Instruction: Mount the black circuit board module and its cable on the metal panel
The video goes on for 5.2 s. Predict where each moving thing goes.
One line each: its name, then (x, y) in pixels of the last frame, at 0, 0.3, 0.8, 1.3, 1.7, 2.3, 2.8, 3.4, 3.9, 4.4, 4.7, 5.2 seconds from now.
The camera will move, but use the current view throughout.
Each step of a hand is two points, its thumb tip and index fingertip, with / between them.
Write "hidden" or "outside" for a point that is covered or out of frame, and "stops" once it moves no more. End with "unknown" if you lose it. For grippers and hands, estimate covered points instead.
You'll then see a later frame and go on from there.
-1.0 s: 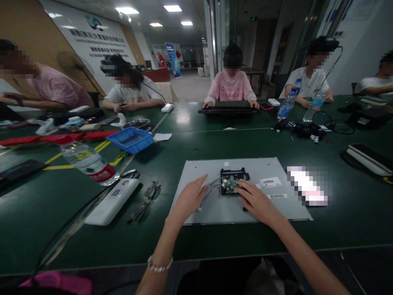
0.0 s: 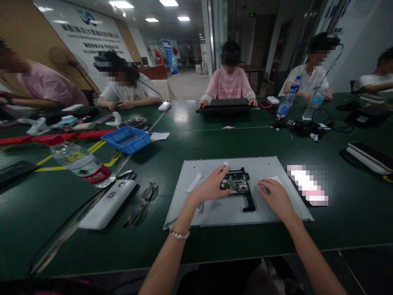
short white tape piece: (262, 185) (262, 185) (262, 185) (262, 185) (262, 185) (259, 184) (256, 184) (257, 184) (248, 185) (248, 186) (248, 186) (252, 187)
left hand: (231, 192)/(231, 168) (228, 197)/(228, 168) (228, 198)/(225, 164) (228, 198)/(224, 164) (229, 198)/(224, 165) (236, 197)/(240, 174) (244, 197)/(248, 187) (243, 197)/(248, 187) (243, 197)/(248, 187) (242, 196)/(246, 184) (241, 192)/(246, 181) (199, 179)/(206, 171)
right hand: (260, 189)/(257, 184) (258, 185)/(256, 180) (228, 167)/(225, 165) (228, 168)/(227, 169) (228, 171)/(227, 172) (261, 185)/(257, 179) (265, 189)/(259, 188) (261, 187)/(260, 188) (253, 191)/(248, 189) (255, 194)/(248, 188) (256, 193)/(249, 186) (258, 193)/(251, 186)

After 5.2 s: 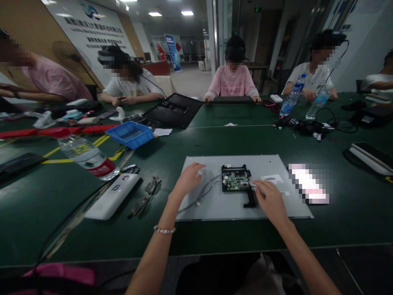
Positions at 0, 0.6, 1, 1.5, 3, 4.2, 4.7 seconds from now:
long white tape strip: (200, 172) (197, 172) (209, 191) (208, 189) stops
left hand: (200, 175)/(208, 167) (193, 167)/(196, 167) (205, 180)/(208, 179) (206, 191)/(209, 185) (211, 195)/(207, 182) (213, 200)/(214, 191) (211, 203)/(216, 204)
right hand: (258, 189)/(252, 183) (258, 188)/(250, 182) (226, 201)/(217, 190) (212, 216)/(207, 200) (220, 215)/(213, 207) (257, 186)/(251, 178) (256, 187)/(251, 184)

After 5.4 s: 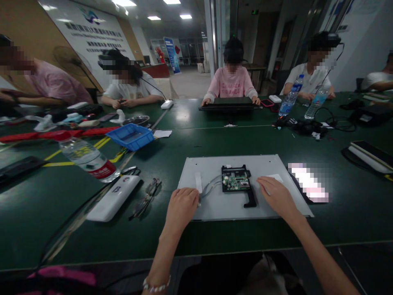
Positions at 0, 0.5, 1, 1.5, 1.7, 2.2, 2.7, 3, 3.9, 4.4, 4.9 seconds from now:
short white tape piece: (228, 166) (229, 166) (227, 157) (226, 160) (226, 160) (226, 160) (225, 161) (227, 163) stops
short white tape piece: (258, 181) hidden hidden hidden hidden (274, 176) (274, 176) (274, 176) hidden hidden hidden
left hand: (197, 195)/(199, 198) (228, 168)/(228, 169) (227, 159)/(227, 162) (226, 168)/(226, 158) (228, 186)/(225, 163) (225, 193)/(223, 165) stops
right hand: (262, 187)/(256, 181) (247, 193)/(237, 186) (247, 192)/(237, 186) (247, 192)/(237, 185) (247, 192)/(237, 185) (241, 171)/(234, 166) (227, 162)/(227, 164) (230, 164)/(229, 164) (231, 166)/(232, 168) stops

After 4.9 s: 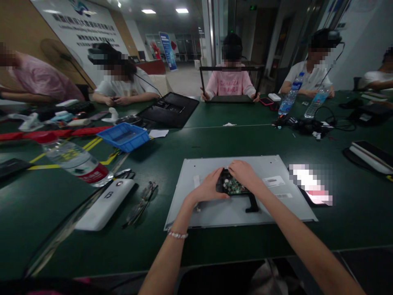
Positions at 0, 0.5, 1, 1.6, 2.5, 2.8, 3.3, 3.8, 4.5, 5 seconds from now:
long white tape strip: (196, 181) (196, 181) (196, 181) (196, 181) (198, 190) (199, 192) (202, 181) (210, 199) (208, 196) (209, 193)
short white tape piece: hidden (266, 183) (263, 182) (252, 186) (254, 187) stops
right hand: (230, 168)/(232, 171) (263, 181)/(258, 177) (269, 189)/(263, 186) (256, 188)/(252, 189) (259, 191)/(253, 187) (260, 193)/(253, 188) (260, 195)/(253, 189) (223, 219)/(215, 204) (215, 234)/(207, 214) (216, 230)/(209, 213)

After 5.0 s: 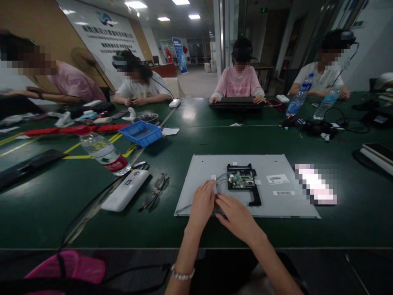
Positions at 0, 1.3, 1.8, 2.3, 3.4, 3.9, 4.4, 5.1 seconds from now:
long white tape strip: (214, 183) (214, 184) (214, 183) (213, 181) (207, 172) stops
short white tape piece: (258, 182) (258, 182) (258, 182) (257, 180) (265, 178) stops
left hand: (212, 191)/(216, 181) (214, 189)/(216, 180) (214, 188)/(215, 179) (213, 195)/(218, 191) (237, 164)/(236, 166) (237, 163)/(236, 166) (236, 159)/(235, 163) (239, 164)/(237, 155)
right hand: (220, 215)/(214, 200) (218, 216)/(213, 198) (249, 195)/(243, 186) (262, 184)/(257, 181) (269, 184)/(262, 179) stops

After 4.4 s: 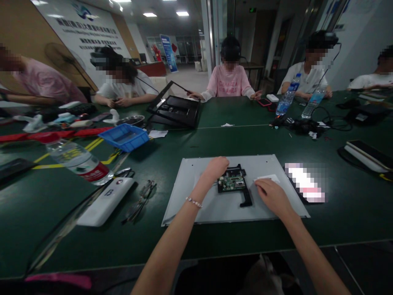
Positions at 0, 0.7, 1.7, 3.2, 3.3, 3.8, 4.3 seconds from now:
left hand: (226, 164)/(226, 167) (229, 169)/(228, 159) (221, 196)/(221, 164) stops
right hand: (260, 188)/(253, 184) (261, 187)/(254, 182) (258, 185)/(256, 180) (236, 165)/(233, 163) (232, 165)/(229, 164) (230, 164)/(230, 165) (226, 169)/(227, 171)

